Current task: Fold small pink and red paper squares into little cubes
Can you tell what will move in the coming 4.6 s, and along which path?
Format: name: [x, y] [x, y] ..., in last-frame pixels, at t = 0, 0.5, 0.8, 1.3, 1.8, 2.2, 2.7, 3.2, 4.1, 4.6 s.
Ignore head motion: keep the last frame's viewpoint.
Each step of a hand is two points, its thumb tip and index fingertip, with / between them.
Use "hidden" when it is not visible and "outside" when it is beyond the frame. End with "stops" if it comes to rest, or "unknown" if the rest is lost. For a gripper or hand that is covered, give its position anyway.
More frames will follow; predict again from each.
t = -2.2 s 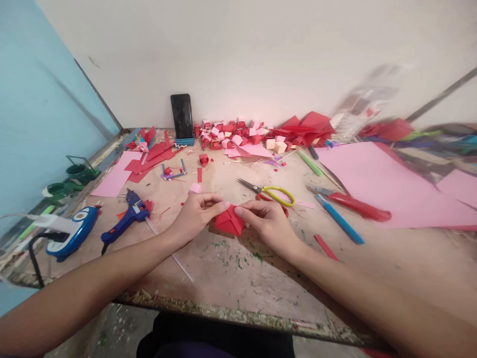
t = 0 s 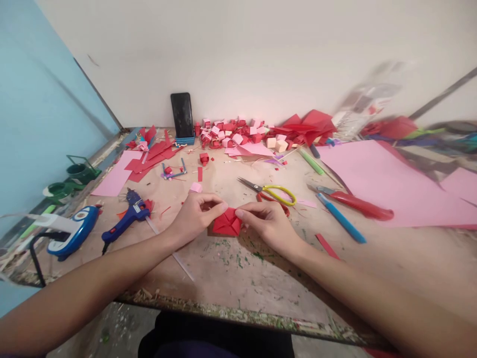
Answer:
red folded paper square: [227, 223] [228, 221] [228, 223] [229, 223] [234, 214] [233, 215] [233, 209] [231, 213] stops
left hand: [229, 205]/[229, 213] [230, 206]/[230, 212] [230, 210]/[233, 213] [231, 211]/[233, 215] [229, 199]/[228, 207] [231, 201]/[228, 206] [232, 206]/[231, 207] [236, 214]/[230, 206] [232, 212]/[232, 208] [233, 212]/[236, 208]
right hand: [233, 212]/[231, 222] [235, 212]/[233, 221] [233, 213]/[231, 221] [234, 211]/[232, 221] [242, 201]/[241, 212] [238, 204]/[239, 218] [235, 209]/[231, 211] [232, 214]/[227, 215] [230, 215]/[227, 216] [237, 211]/[227, 206]

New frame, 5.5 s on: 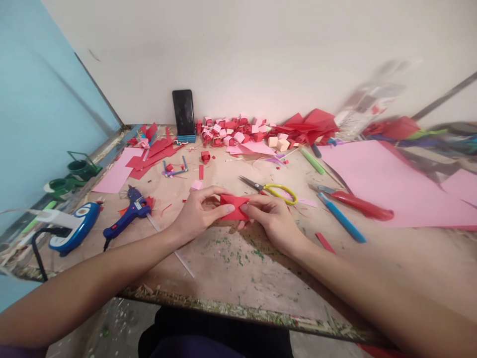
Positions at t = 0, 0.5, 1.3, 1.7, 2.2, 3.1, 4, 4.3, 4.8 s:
left hand: [235, 207]/[233, 198] [232, 212]/[234, 212] [232, 201]/[231, 206] [234, 203]/[231, 206] [229, 194]/[228, 198] [232, 199]/[232, 203] [231, 199]/[230, 211] [232, 203]/[231, 217] [231, 201]/[232, 211]
right hand: [237, 205]/[229, 205] [239, 210]/[228, 204] [237, 204]/[234, 201] [235, 207]/[231, 204] [238, 208]/[229, 198] [234, 204]/[231, 217] stops

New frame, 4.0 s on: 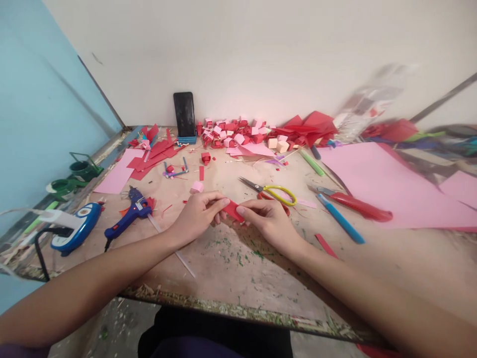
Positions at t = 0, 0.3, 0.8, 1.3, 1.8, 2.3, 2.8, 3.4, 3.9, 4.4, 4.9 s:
red folded paper square: [233, 211] [235, 217] [234, 212] [237, 210] [236, 210] [236, 206] [236, 205] [236, 215] [239, 224] [238, 229] [237, 211]
left hand: [231, 200]/[230, 212] [232, 204]/[231, 218] [231, 201]/[232, 212] [235, 208]/[234, 212] [236, 210]/[233, 219] [236, 208]/[233, 216] [236, 210]/[232, 218] [232, 205]/[224, 222] [235, 213]/[225, 228] [235, 215]/[225, 230] [235, 208]/[228, 220]
right hand: [235, 207]/[232, 218] [234, 211]/[230, 222] [234, 208]/[231, 221] [229, 216]/[228, 221] [230, 214]/[228, 221] [231, 213]/[228, 220] [233, 210]/[229, 219] [236, 209]/[235, 219] [235, 212]/[232, 217] [236, 213]/[236, 221] [238, 204]/[235, 210]

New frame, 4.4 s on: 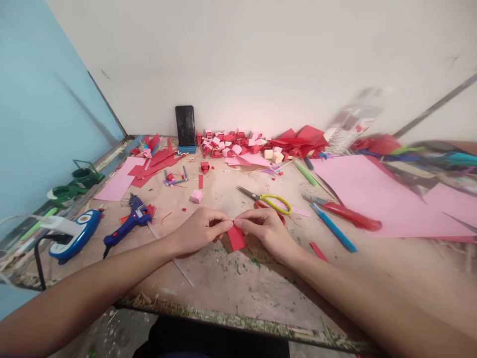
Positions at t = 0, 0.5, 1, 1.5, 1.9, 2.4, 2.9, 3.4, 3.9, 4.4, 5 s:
red folded paper square: [236, 237] [234, 219] [231, 218] [232, 211] [233, 213] [232, 216] [230, 221] [231, 220] [231, 216] [230, 213] [229, 208]
left hand: [232, 223]/[223, 237] [233, 216]/[226, 228] [235, 215]/[232, 224] [226, 210]/[228, 213] [228, 211]/[229, 215] [227, 210]/[230, 211] [232, 218]/[229, 213] [231, 207]/[226, 213] [232, 216]/[232, 211] [229, 205]/[230, 212] [224, 199]/[225, 210]
right hand: [233, 221]/[233, 229] [235, 212]/[232, 218] [232, 217]/[227, 211] [236, 217]/[228, 204] [235, 214]/[229, 214] [236, 216]/[230, 217] [236, 218]/[227, 217] [238, 217]/[227, 211] [233, 215]/[226, 211] [230, 216]/[226, 220] [235, 216]/[227, 212]

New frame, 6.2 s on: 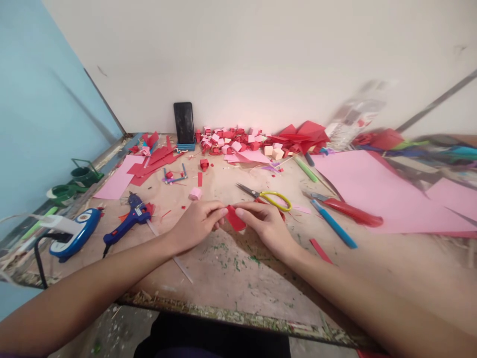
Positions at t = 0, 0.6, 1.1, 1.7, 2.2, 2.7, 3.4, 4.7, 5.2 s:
right hand: [234, 209]/[227, 210] [231, 215]/[227, 217] [234, 215]/[234, 223] [236, 223]/[236, 230] [232, 222]/[233, 229] [229, 216]/[228, 226] [228, 216]/[228, 229] [229, 214]/[227, 226] [228, 218]/[228, 232]

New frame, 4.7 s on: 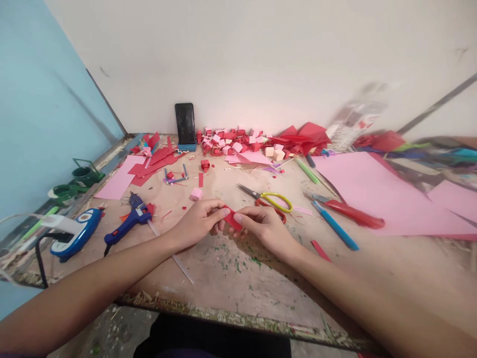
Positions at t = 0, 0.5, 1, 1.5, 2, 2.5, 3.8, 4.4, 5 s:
red folded paper square: [233, 219] [231, 227] [233, 229] [232, 221] [232, 215] [233, 213] [228, 212] [232, 215] [242, 211]
left hand: [232, 209]/[226, 222] [232, 212]/[230, 223] [234, 216]/[232, 223] [232, 214]/[232, 219] [232, 217]/[235, 203] [231, 215]/[232, 203] [225, 197]/[225, 212] [229, 213]/[229, 203] [236, 223]/[227, 206]
right hand: [230, 215]/[228, 227] [229, 219]/[229, 233] [231, 219]/[230, 231] [231, 216]/[229, 228] [231, 216]/[236, 234] [230, 218]/[235, 235] [234, 219]/[228, 215] [236, 210]/[236, 217] [236, 207]/[235, 213]

